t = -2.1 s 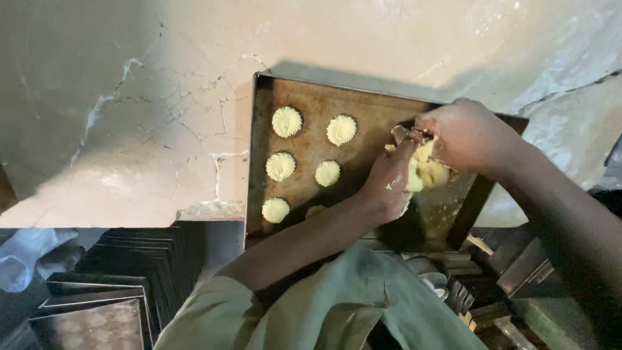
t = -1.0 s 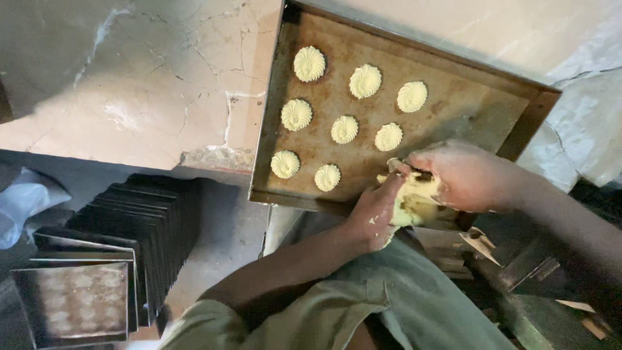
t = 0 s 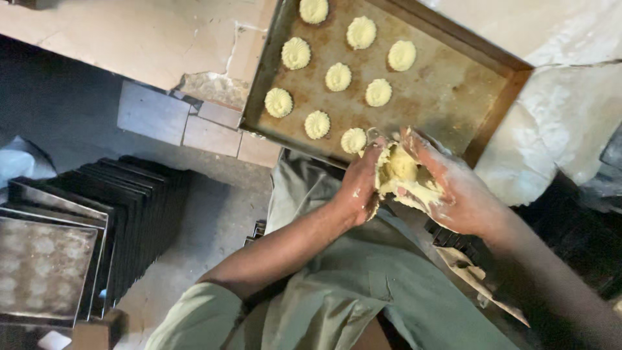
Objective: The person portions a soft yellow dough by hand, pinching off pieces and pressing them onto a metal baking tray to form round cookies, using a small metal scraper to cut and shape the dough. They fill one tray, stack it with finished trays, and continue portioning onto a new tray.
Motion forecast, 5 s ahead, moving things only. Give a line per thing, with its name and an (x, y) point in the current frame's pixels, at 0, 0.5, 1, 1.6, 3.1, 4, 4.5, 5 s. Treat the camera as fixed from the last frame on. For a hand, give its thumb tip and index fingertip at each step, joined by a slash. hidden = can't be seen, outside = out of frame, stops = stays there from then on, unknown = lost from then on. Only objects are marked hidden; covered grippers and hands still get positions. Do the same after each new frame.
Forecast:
small metal cookie nozzle: (377, 141) (430, 140) (439, 105) (418, 130) (416, 135) (457, 127) (435, 85) (464, 125)
handful of yellow dough: (400, 171) (432, 171) (449, 141) (428, 167) (439, 185) (437, 158) (442, 116) (457, 152)
left hand: (380, 145)/(398, 145) (429, 141)/(443, 151) (448, 100)/(463, 110) (421, 133)/(438, 137) (419, 144)/(423, 144) (458, 135)/(463, 126) (438, 89)/(454, 76) (466, 117)/(481, 145)
right hand: (407, 184)/(406, 127) (452, 158)/(446, 132) (463, 121)/(454, 109) (439, 144)/(429, 133) (436, 197)/(458, 136) (445, 165)/(486, 81) (453, 109)/(572, 41) (493, 154)/(552, 94)

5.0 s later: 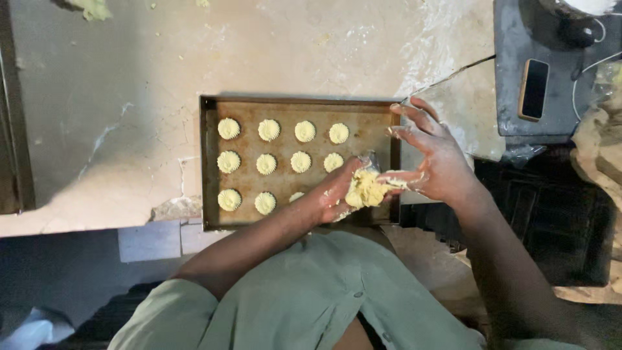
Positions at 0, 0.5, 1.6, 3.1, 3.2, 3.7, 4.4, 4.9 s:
small metal cookie nozzle: (367, 165) (399, 154) (328, 135) (390, 170) (386, 170) (381, 192) (377, 205) (379, 193)
handful of yellow dough: (365, 189) (409, 169) (333, 155) (404, 189) (401, 186) (395, 213) (396, 224) (396, 206)
left hand: (365, 160)/(387, 174) (405, 155)/(413, 154) (318, 136)/(339, 136) (392, 165)/(402, 173) (387, 170)/(399, 172) (385, 193)/(394, 195) (380, 202)/(393, 204) (385, 197)/(401, 196)
right hand: (382, 183)/(391, 134) (427, 116)/(400, 120) (338, 165)/(343, 126) (404, 170)/(403, 167) (408, 189)/(402, 172) (400, 192)/(392, 183) (385, 201)/(387, 198) (413, 215)/(394, 188)

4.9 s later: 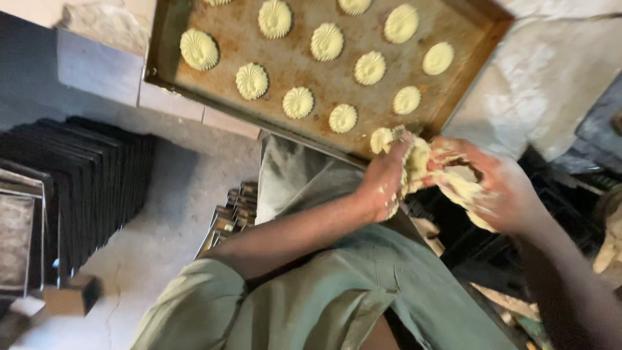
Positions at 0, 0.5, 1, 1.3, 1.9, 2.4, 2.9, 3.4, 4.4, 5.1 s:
small metal cookie nozzle: (403, 138) (417, 122) (336, 37) (351, 78) (403, 147) (395, 152) (395, 153) (401, 94) (329, 20) (322, 12)
handful of yellow dough: (418, 163) (425, 176) (329, 84) (334, 110) (398, 172) (416, 186) (409, 188) (412, 185) (306, 68) (334, 74)
left hand: (409, 146)/(427, 154) (427, 124)/(420, 134) (350, 54)/(347, 63) (357, 81)/(358, 105) (412, 144)/(411, 158) (402, 147)/(416, 156) (398, 146)/(419, 158) (413, 100)/(410, 105) (326, 15)/(348, 50) (319, 40)/(346, 8)
right hand: (438, 185)/(435, 142) (432, 201)/(462, 152) (386, 139)/(395, 122) (393, 142)/(404, 125) (418, 173)/(419, 153) (424, 176)/(411, 158) (403, 150)/(407, 144) (407, 188)/(445, 117) (300, 105)/(343, 24) (347, 60)/outside

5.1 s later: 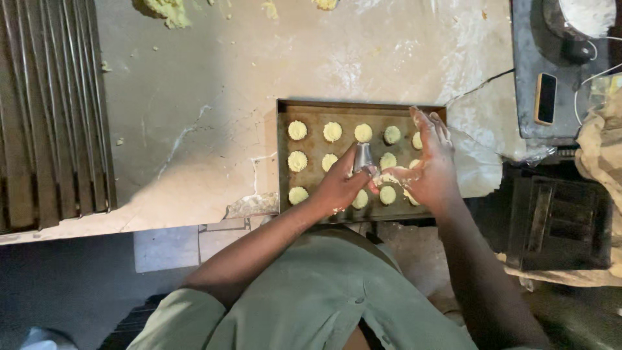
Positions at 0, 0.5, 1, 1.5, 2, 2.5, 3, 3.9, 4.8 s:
metal baking tray: (362, 161) (362, 161) (362, 161) (362, 161) (362, 161) (362, 161) (362, 161) (384, 297) outside
small metal cookie nozzle: (363, 157) (370, 153) (381, 185) (377, 148) (422, 137) (435, 151) (420, 165) (373, 200) (418, 283)
handful of yellow dough: (384, 181) (387, 176) (375, 207) (384, 169) (431, 151) (444, 161) (417, 177) (365, 206) (400, 222)
left hand: (371, 170)/(371, 150) (377, 163)/(381, 156) (381, 177)/(402, 190) (378, 147)/(387, 153) (432, 142)/(431, 144) (437, 152)/(437, 154) (425, 170)/(419, 155) (380, 197)/(374, 202) (415, 297)/(419, 281)
right hand: (385, 172)/(414, 112) (396, 143)/(391, 131) (358, 213)/(365, 141) (403, 164)/(423, 134) (456, 139)/(467, 131) (449, 137)/(433, 131) (554, 154)/(489, 132) outside outside

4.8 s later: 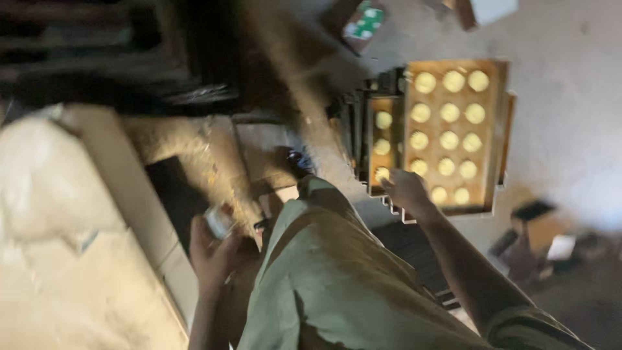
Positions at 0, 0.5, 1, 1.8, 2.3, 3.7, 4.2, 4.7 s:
small metal cookie nozzle: (219, 222) (138, 279) outside outside outside outside outside outside
handful of yellow dough: (129, 316) (123, 304) outside hidden hidden hidden hidden hidden
left hand: (236, 225)/(220, 211) (140, 285)/(118, 276) outside outside outside outside outside outside
right hand: (377, 179)/(389, 179) (138, 264)/(130, 250) outside outside outside outside unknown

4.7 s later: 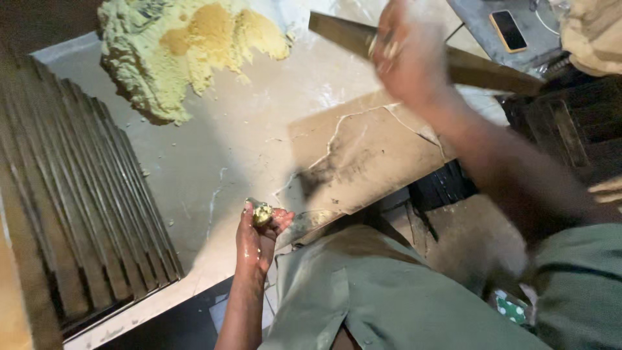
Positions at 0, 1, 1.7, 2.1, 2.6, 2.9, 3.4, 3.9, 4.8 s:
metal baking tray: (428, 56) (360, 156) stops
small metal cookie nozzle: (259, 212) (351, 173) (320, 160) (316, 161) (339, 161) (360, 171) (388, 172) (312, 216) (255, 233)
left hand: (246, 204)/(273, 210) (344, 170)/(361, 170) (318, 157)/(331, 152) (315, 162)/(325, 156) (339, 160)/(350, 158) (362, 166)/(371, 165) (382, 172)/(396, 178) (308, 217)/(322, 217) (253, 231)/(264, 228)
right hand: (373, 74)/(377, 63) (395, 149)/(384, 137) (334, 161)/(329, 151) (319, 160)/(319, 153) (363, 169)/(333, 150) (399, 176)/(372, 155) (403, 179)/(365, 136) (324, 189)/(315, 171) unknown

